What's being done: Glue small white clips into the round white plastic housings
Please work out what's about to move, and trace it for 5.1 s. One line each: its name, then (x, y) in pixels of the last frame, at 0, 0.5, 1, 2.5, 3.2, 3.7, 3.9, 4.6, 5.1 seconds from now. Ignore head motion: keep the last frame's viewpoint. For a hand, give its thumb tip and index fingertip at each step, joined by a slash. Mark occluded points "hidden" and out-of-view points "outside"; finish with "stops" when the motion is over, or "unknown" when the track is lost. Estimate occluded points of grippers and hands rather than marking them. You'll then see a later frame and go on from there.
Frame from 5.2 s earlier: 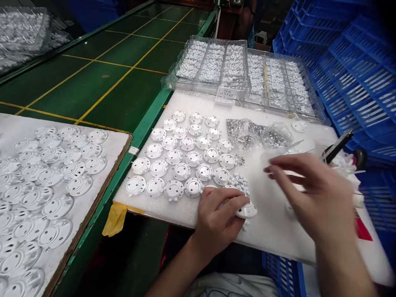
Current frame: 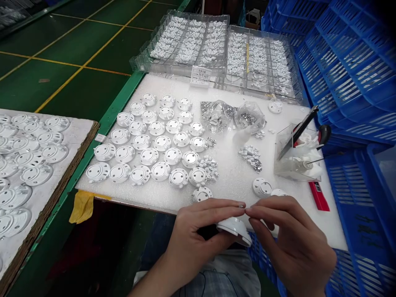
round white plastic housing: (235, 229) (236, 231) (241, 239) (222, 219) (221, 218) (221, 220) (221, 217) (218, 215) (222, 224)
tiny metal spring: (242, 205) (241, 205) (239, 205) (234, 220) (234, 221) (233, 223) (233, 221) hidden hidden
left hand: (238, 228)/(253, 214) (237, 232)/(253, 214) (230, 231)/(247, 223) (221, 212)/(228, 218) (226, 218)/(231, 220) (220, 211)/(228, 219) (219, 210)/(228, 218) (221, 223)/(228, 224) (221, 219)/(227, 222)
right hand: (253, 216)/(246, 215) (253, 213)/(243, 209) (241, 205)/(239, 207) (238, 219)/(235, 224) (237, 221)/(234, 226) (232, 223)/(233, 228) (233, 218)/(233, 225) (234, 223)/(233, 229) (239, 227)/(238, 234)

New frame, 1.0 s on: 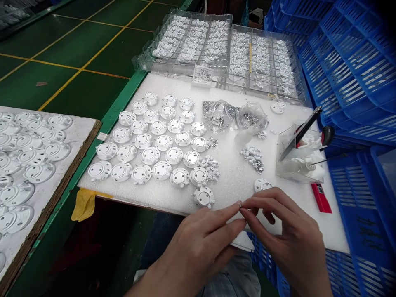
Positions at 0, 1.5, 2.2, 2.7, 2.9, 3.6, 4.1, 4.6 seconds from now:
round white plastic housing: (243, 240) (223, 219) (223, 218) (223, 221) (222, 218) (219, 215) (223, 225) (217, 218)
tiny metal spring: (240, 205) (235, 221) (235, 222) (234, 224) (234, 221) hidden hidden hidden
left hand: (231, 232)/(248, 224) (222, 212)/(230, 219) (227, 218)/(232, 220) (221, 211)/(229, 220) (221, 211)/(229, 219) (222, 223)/(230, 225) (222, 219)/(228, 223) (223, 218)/(226, 217)
right hand: (243, 206)/(241, 207) (239, 219)/(237, 225) (239, 222)/(235, 227) (234, 223)/(234, 228) (234, 219)/(234, 226) (235, 224)/(234, 230) (240, 228)/(239, 234) (233, 226)/(229, 227)

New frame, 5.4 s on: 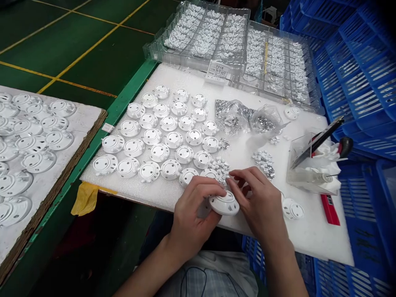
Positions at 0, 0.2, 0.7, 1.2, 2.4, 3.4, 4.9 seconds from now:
round white plastic housing: (224, 203) (223, 202) (221, 201) (221, 203) (235, 223) (246, 222) (249, 240)
small white clip: (228, 177) (229, 177) (230, 177) (235, 182) (244, 219) (250, 213) (257, 229)
left hand: (230, 205)/(229, 198) (227, 201)/(227, 197) (225, 204)/(224, 197) (226, 204)/(225, 199) (237, 220)/(240, 221) (250, 233)/(255, 216) (259, 281)/(268, 237)
right hand: (229, 178)/(229, 177) (230, 179)/(228, 177) (233, 181)/(229, 178) (235, 184)/(235, 184) (244, 217)/(238, 219) (255, 222)/(258, 219) (253, 228)/(262, 237)

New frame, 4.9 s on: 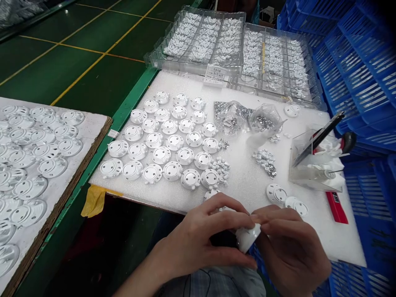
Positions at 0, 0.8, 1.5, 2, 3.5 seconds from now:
round white plastic housing: (248, 237) (240, 231) (217, 207) (219, 185) (229, 194)
translucent glue bottle: (252, 150) (252, 150) (281, 137) (298, 146) (288, 176)
small white clip: (256, 226) (245, 219) hidden hidden hidden
left hand: (259, 277)/(266, 233) (254, 271)/(248, 224) (206, 198)/(214, 193) (221, 177)/(214, 176) (227, 184)/(221, 184)
right hand: (254, 226)/(261, 233) (249, 220)/(250, 225) (273, 139)/(277, 139) (320, 132)/(287, 153) (275, 163)/(285, 191)

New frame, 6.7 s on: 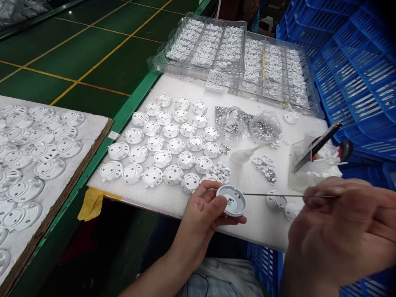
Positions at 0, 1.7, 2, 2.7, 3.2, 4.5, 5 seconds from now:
round white plastic housing: (231, 200) (230, 200) (236, 206) (238, 207) (237, 210) (238, 218) (243, 224)
small white clip: hidden hidden hidden (266, 174) (268, 176) (246, 211) (252, 218)
left hand: (233, 191)/(221, 189) (228, 192)/(222, 189) (236, 199)/(228, 195) (243, 205)/(234, 198) (241, 207)/(238, 204) (238, 213)/(245, 214) (240, 223)/(250, 217)

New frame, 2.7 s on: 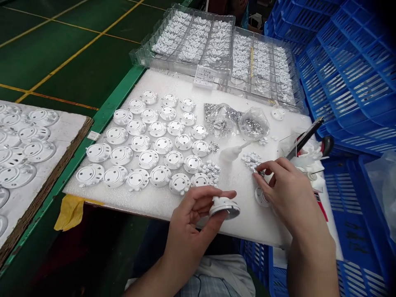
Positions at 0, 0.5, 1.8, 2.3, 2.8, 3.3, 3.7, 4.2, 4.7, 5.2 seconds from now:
round white plastic housing: (225, 208) (224, 211) (226, 218) (231, 225) (230, 222) (235, 227) (236, 230) (236, 230) (240, 239) (237, 234)
small white clip: (254, 172) (256, 173) (233, 211) (238, 218) (238, 216) (240, 216) (241, 219) (240, 220) (245, 227) (242, 223)
left hand: (230, 206)/(221, 198) (228, 207)/(225, 204) (227, 213)/(232, 214) (228, 223)/(237, 217) (225, 218)/(241, 215) (244, 237)/(244, 216) (247, 246)/(247, 219) (246, 248)/(248, 219) (251, 273)/(253, 227) (246, 265)/(246, 220)
right hand: (256, 169)/(257, 174) (255, 174)/(255, 177) (236, 213)/(234, 213) (241, 218)/(240, 222) (237, 222)/(244, 219) (247, 221)/(245, 225) (247, 220)/(241, 229) (247, 220)/(242, 231) (249, 226)/(250, 237) (245, 224)/(245, 230)

